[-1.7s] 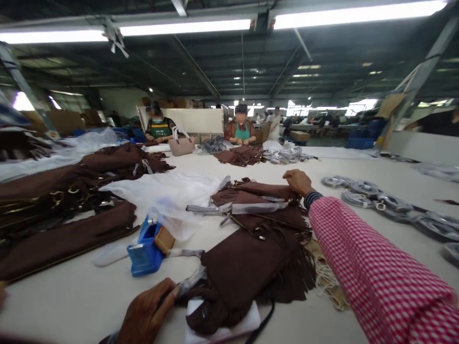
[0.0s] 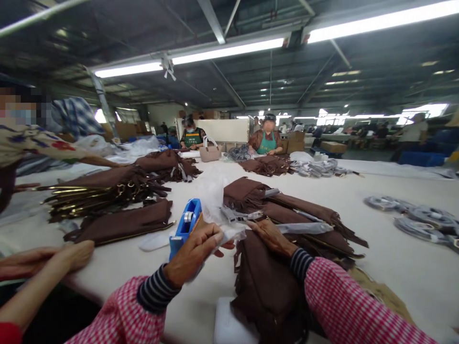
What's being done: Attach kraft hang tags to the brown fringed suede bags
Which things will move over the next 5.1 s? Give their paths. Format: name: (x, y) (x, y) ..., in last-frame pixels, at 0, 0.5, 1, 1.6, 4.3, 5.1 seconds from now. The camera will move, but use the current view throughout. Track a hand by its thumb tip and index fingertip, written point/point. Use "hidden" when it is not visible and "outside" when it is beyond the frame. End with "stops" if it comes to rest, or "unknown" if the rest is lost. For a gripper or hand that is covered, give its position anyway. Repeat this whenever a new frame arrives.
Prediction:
brown fringed suede bag: (267, 277) (253, 240) (290, 243) (272, 265) (274, 264) (278, 269)
kraft hang tag with string: hidden hidden hidden hidden (387, 304) (284, 255)
left hand: (224, 233)/(227, 242) (216, 205)/(223, 215) (211, 203)/(208, 214) (248, 217)/(241, 235) (239, 229)/(238, 228) (244, 228)/(240, 230)

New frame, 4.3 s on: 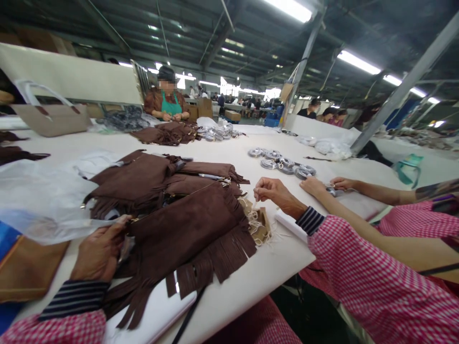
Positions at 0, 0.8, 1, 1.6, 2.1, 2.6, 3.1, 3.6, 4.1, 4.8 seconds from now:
brown fringed suede bag: (183, 234) (184, 237) (186, 238) (186, 234) (183, 241) (173, 244) (172, 239) (167, 248) (174, 244) (170, 247)
kraft hang tag with string: (252, 218) (190, 221) (192, 228) (181, 218) (174, 240) (163, 233) (153, 227) (148, 229) (147, 240) (144, 234)
left hand: (128, 222)/(126, 220) (131, 219)/(129, 223) (128, 217)/(125, 225) (116, 212)/(123, 225) (133, 253)/(130, 232) (113, 220)/(123, 220) (132, 200)/(130, 205) (137, 216)/(138, 221) (119, 208)/(127, 219) (115, 206)/(123, 218)
right hand: (254, 190)/(256, 193) (209, 189)/(207, 188) (198, 198)/(199, 200) (183, 199)/(189, 200) (150, 236)/(157, 237) (143, 225)/(148, 225) (136, 214)/(137, 216) (133, 212)/(137, 214) (139, 227)/(144, 225) (132, 222)/(136, 224)

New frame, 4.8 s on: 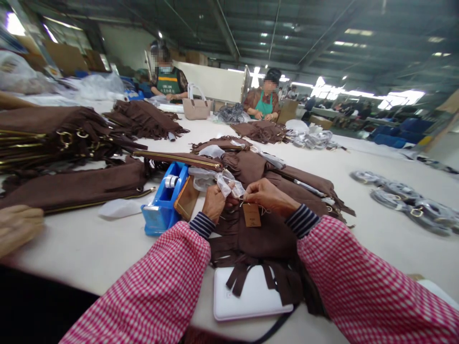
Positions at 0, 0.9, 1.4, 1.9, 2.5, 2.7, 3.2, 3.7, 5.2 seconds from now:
brown fringed suede bag: (269, 239) (259, 234) (252, 228) (244, 221) (251, 234) (257, 232) (273, 237) (271, 241) (254, 230)
kraft hang tag with string: (252, 215) (248, 219) hidden hidden hidden (232, 204) (238, 213) (233, 210) hidden
left hand: (239, 182)/(236, 193) (244, 203)/(234, 203) unknown
right hand: (246, 200)/(248, 203) (238, 203)/(243, 208) (230, 201)/(230, 203) (237, 197)/(239, 206) (241, 190)/(240, 196) (245, 190)/(244, 191) (258, 201)/(253, 200) (236, 216)/(233, 202) (237, 195)/(232, 195)

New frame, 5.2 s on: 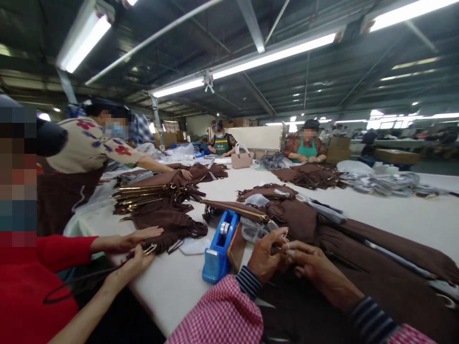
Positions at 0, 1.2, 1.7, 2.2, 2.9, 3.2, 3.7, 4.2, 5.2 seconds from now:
brown fringed suede bag: (316, 306) (376, 326) (392, 271) (230, 148) hidden hidden hidden hidden hidden
brown fringed suede bag: (235, 210) (235, 210) (235, 210) (235, 210) (249, 196) (290, 186) outside (367, 282) (357, 312)
left hand: (287, 257)/(289, 230) (312, 267)/(292, 263) (340, 243)/(328, 219) (222, 134)/(222, 126) (235, 184)/(239, 186) (270, 160)/(272, 160) outside (380, 183)/(364, 179) (317, 283)/(307, 259)
right hand: (288, 252)/(283, 251) outside unknown

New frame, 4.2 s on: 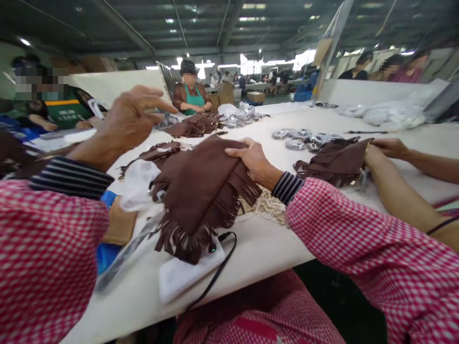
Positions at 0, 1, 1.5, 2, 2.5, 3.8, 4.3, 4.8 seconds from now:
brown fringed suede bag: (201, 186) (216, 203) (221, 200) (212, 203) (211, 209) (199, 216) stops
kraft hang tag with string: hidden (278, 200) (276, 199) (237, 208) (205, 208) (205, 213) (201, 211) (199, 212)
left hand: (174, 114)/(178, 114) (195, 204)/(190, 193) (195, 205)/(192, 195) (165, 218)/(168, 221) (181, 198)/(181, 207) (168, 207)/(171, 201) (172, 208)/(174, 213) (169, 208)/(177, 213)
right hand: (226, 151)/(233, 145) (277, 177)/(279, 180) (298, 138)/(301, 141) (217, 177)/(224, 177) (189, 192)/(189, 196) (184, 203)/(183, 202) (180, 203)/(183, 204) (172, 202)/(178, 208)

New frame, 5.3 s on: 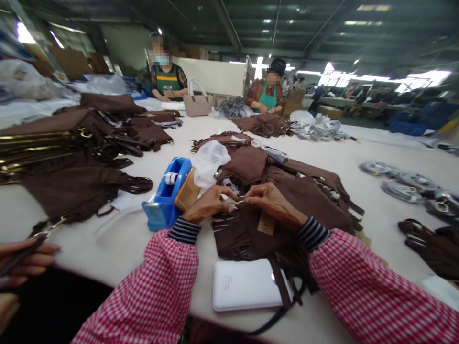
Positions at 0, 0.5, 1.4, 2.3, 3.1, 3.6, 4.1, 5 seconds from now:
brown fringed suede bag: (276, 229) (270, 229) (264, 229) (270, 228) (266, 229) (265, 228) (266, 229) (268, 225)
kraft hang tag with string: (267, 224) (265, 226) hidden (261, 223) (256, 219) (248, 218) (247, 217) (245, 212)
left hand: (231, 209)/(237, 201) (227, 201)/(230, 194) (229, 195)/(235, 186) (231, 200)/(236, 199) (233, 202)/(233, 206) (224, 188)/(221, 194) (232, 193)/(224, 192) (225, 188)/(224, 180)
right hand: (248, 201)/(246, 205) (245, 203)/(242, 206) (231, 203)/(237, 203) (240, 192)/(242, 201) (242, 191)/(242, 198) (230, 201)/(231, 205) (232, 199)/(235, 206) (255, 220)/(244, 211)

